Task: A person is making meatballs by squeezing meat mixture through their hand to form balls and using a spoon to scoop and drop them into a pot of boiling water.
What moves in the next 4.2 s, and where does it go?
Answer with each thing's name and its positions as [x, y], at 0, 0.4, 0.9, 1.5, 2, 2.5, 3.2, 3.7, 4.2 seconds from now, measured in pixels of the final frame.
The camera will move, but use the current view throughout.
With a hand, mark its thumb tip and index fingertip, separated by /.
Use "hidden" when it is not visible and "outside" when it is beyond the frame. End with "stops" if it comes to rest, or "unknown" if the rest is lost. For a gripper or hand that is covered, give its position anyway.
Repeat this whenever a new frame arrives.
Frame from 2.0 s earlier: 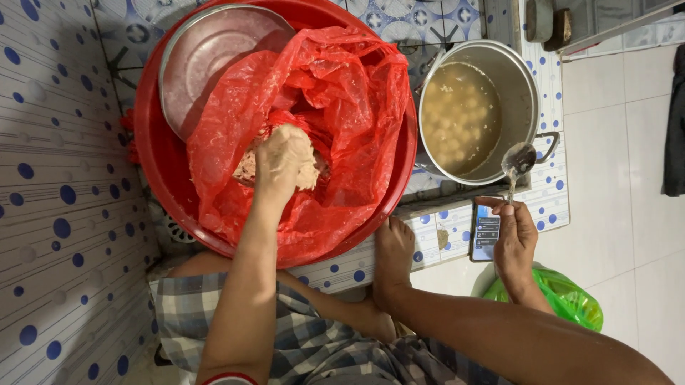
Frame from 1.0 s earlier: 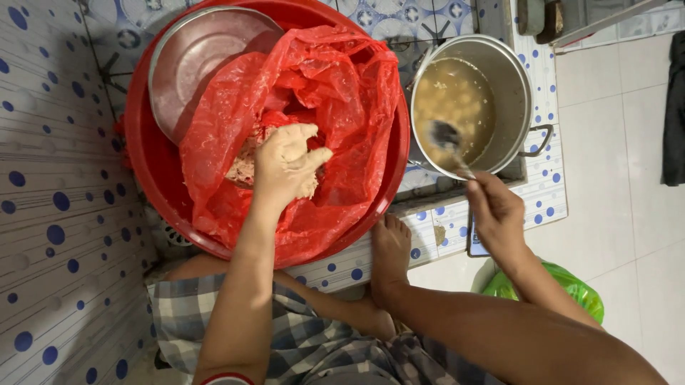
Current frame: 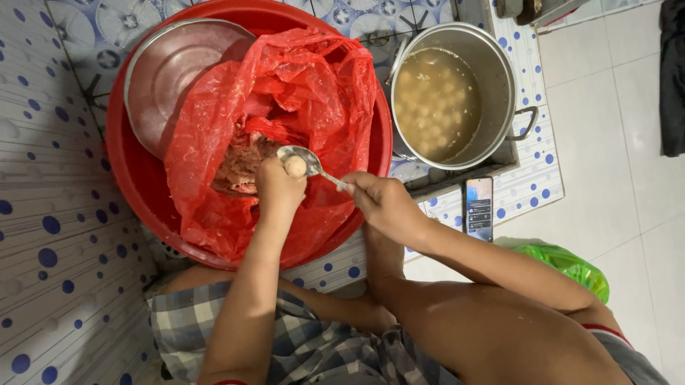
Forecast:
metal spoon: [318, 171] [391, 139] [436, 134] [418, 140] [467, 116] [447, 116] [446, 118] [384, 132] [340, 188]
handful of meat paste: [287, 174] [269, 159] [270, 156] [270, 157] [268, 155] [267, 155] [265, 156] [281, 168] [298, 164]
pale meatball: [295, 166] [375, 124] [420, 131] hidden hidden hidden hidden hidden hidden
left hand: [293, 165]/[294, 172] [289, 154]/[285, 164] [290, 156]/[284, 166] [287, 155]/[279, 167] [287, 154]/[279, 166] [283, 154]/[277, 166] [284, 149]/[280, 162] [290, 152]/[269, 158] [330, 168]/[324, 162]
right hand: [355, 189]/[340, 185] [418, 155]/[410, 162] [452, 151]/[448, 148] [442, 147]/[435, 144] [480, 131]/[482, 131] [470, 128]/[468, 131] [464, 139]/[463, 133] [416, 151]/[408, 149] [367, 197]/[357, 195]

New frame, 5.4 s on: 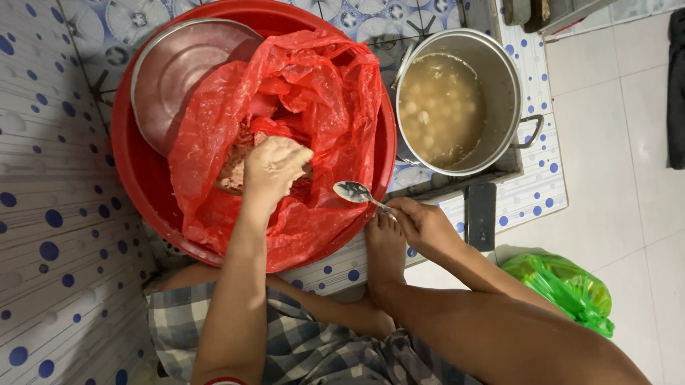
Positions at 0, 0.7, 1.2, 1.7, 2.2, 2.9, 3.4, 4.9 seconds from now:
metal spoon: [368, 198] [371, 194] [371, 195] [370, 195] [369, 191] [328, 163] [334, 181] [348, 203]
handful of meat paste: [284, 160] [282, 160] [277, 163] [279, 161] [277, 162] [302, 181] [294, 180] [316, 175]
pale meatball: hidden hidden [271, 149] [275, 155] [284, 160] [296, 168] [311, 174] hidden
left hand: [308, 151]/[297, 148] [305, 149]/[300, 149] [312, 149]/[293, 164] [305, 154]/[295, 154] [298, 145]/[299, 153] [325, 157]/[314, 167] [309, 173]/[308, 171] [338, 175]/[330, 157]
right hand: [396, 212]/[387, 206] [401, 210]/[391, 206] [401, 210]/[391, 206] [399, 211]/[391, 206] [396, 207]/[388, 200] [358, 187]/[349, 176] [365, 196]/[352, 192] [376, 211]/[368, 206]

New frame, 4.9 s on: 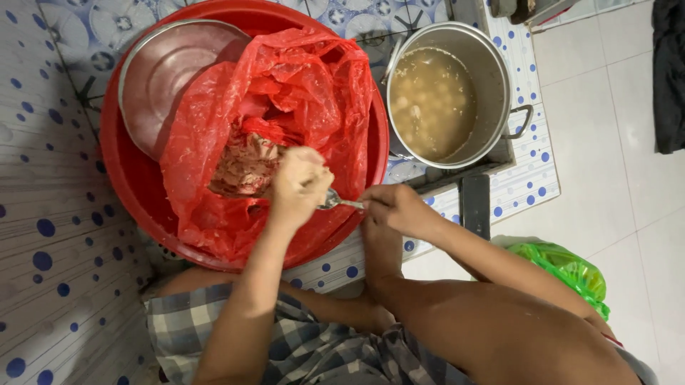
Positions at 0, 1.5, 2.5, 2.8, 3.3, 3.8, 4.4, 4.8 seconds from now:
metal spoon: [339, 201] [355, 207] [359, 193] [358, 193] [359, 194] [358, 178] [331, 163] [332, 180]
handful of meat paste: [305, 174] [280, 161] [276, 163] [271, 162] [273, 165] [273, 159] [303, 184] [295, 183]
pale meatball: hidden hidden [273, 156] [267, 152] [269, 156] [283, 164] [299, 172] [308, 175]
left hand: [328, 173]/[318, 156] [290, 140]/[289, 146] [299, 155]/[290, 151] [306, 150]/[286, 159] [296, 157]/[286, 158] [302, 149]/[292, 147] [332, 177]/[318, 188] [314, 176]/[312, 178]
right hand: [368, 207]/[359, 203] [386, 215]/[378, 220] [388, 206]/[379, 208] [387, 207]/[378, 209] [387, 207]/[378, 208] [391, 195]/[379, 195] [365, 188]/[355, 178] [363, 195]/[351, 193]

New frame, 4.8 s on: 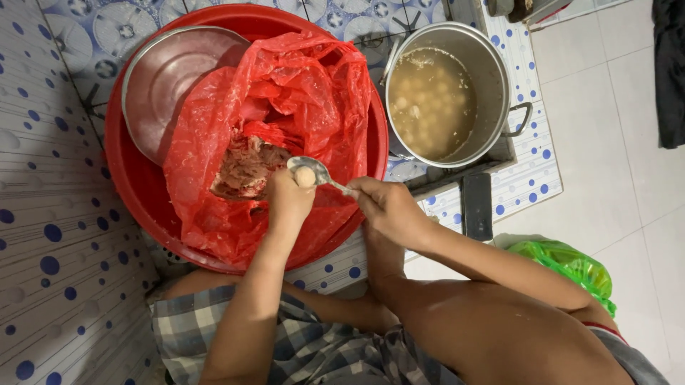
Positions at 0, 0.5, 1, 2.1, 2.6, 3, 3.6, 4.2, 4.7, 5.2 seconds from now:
metal spoon: [326, 181] [407, 135] [432, 123] [320, 184] [314, 192] [312, 172] [306, 193] [346, 178] [355, 180] [357, 181]
handful of meat paste: [292, 185] [280, 175] [274, 168] [276, 178] [275, 179] [282, 171] [285, 171] [239, 163] [242, 162] [260, 171]
pale meatball: [304, 176] [391, 124] hidden hidden hidden hidden hidden hidden hidden hidden
left hand: [311, 177]/[309, 180] [296, 170]/[290, 176] [295, 165]/[285, 175] [275, 143]/[262, 170] [269, 149]/[265, 156] [256, 141]/[281, 148] [257, 146]/[284, 153] [254, 143]/[238, 146] [240, 140]/[251, 146] [292, 159]/[279, 171]
right hand: [358, 194]/[346, 193] [425, 156]/[418, 156] [447, 139]/[442, 137] [345, 201]/[337, 200] [341, 210]/[330, 200] [351, 200]/[337, 184] [349, 210]/[331, 195] [373, 198]/[364, 190] [384, 199]/[375, 193] [383, 199]/[375, 195]

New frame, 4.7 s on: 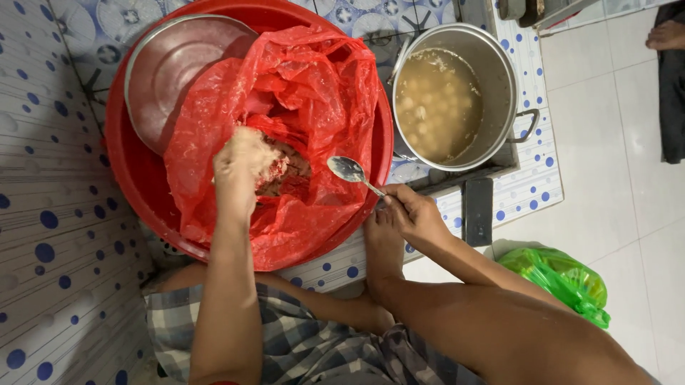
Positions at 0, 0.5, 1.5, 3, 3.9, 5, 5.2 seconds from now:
metal spoon: [362, 180] [363, 181] [359, 183] [355, 162] [333, 167] [437, 123] [436, 123]
handful of meat paste: [248, 155] [266, 165] [275, 159] [292, 175] [303, 181] [287, 168] [286, 167]
pale meatball: hidden [264, 160] hidden [296, 170] [304, 173] [423, 118] hidden
left hand: [248, 133]/[259, 140] [298, 155]/[285, 166] [302, 156]/[293, 153] [331, 172]/[310, 181] [333, 171]/[325, 181] [309, 163]/[299, 171] [308, 163]/[297, 171]
right hand: [389, 200]/[381, 194] [389, 200]/[381, 195] [386, 202]/[378, 198] [385, 186]/[375, 179] [363, 194]/[350, 183] [453, 144]/[447, 137] [450, 141]/[445, 134]

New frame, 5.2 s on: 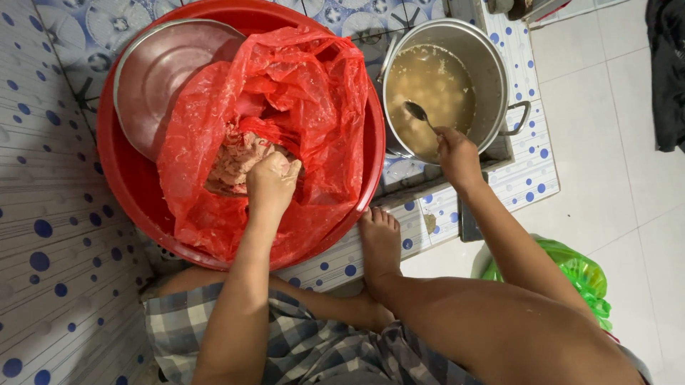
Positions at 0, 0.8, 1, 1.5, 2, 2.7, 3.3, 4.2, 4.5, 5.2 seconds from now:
metal spoon: [426, 120] [318, 181] [317, 176] [300, 183] [319, 155] [305, 188] [300, 195] [328, 166] [341, 182] [346, 184]
handful of meat paste: [276, 170] [277, 178] [274, 177] [270, 173] [281, 170] [278, 181] [279, 188] [280, 177] [253, 164] [266, 165]
left hand: [299, 165]/[288, 174] [242, 140]/[264, 167] [238, 137]/[258, 168] [250, 146]/[252, 134] [233, 144]/[283, 128] [220, 148]/[273, 122] [224, 151]/[282, 127] [266, 141]/[271, 157] [265, 140]/[251, 162] [287, 153]/[282, 153]
right hand: [441, 138]/[436, 131] [347, 195]/[335, 191] [343, 195]/[332, 189] [342, 210]/[326, 193] [357, 185]/[339, 163] [336, 207]/[321, 198] [331, 209]/[317, 204] [382, 184]/[356, 173] [374, 197]/[360, 189] [376, 199]/[364, 192]

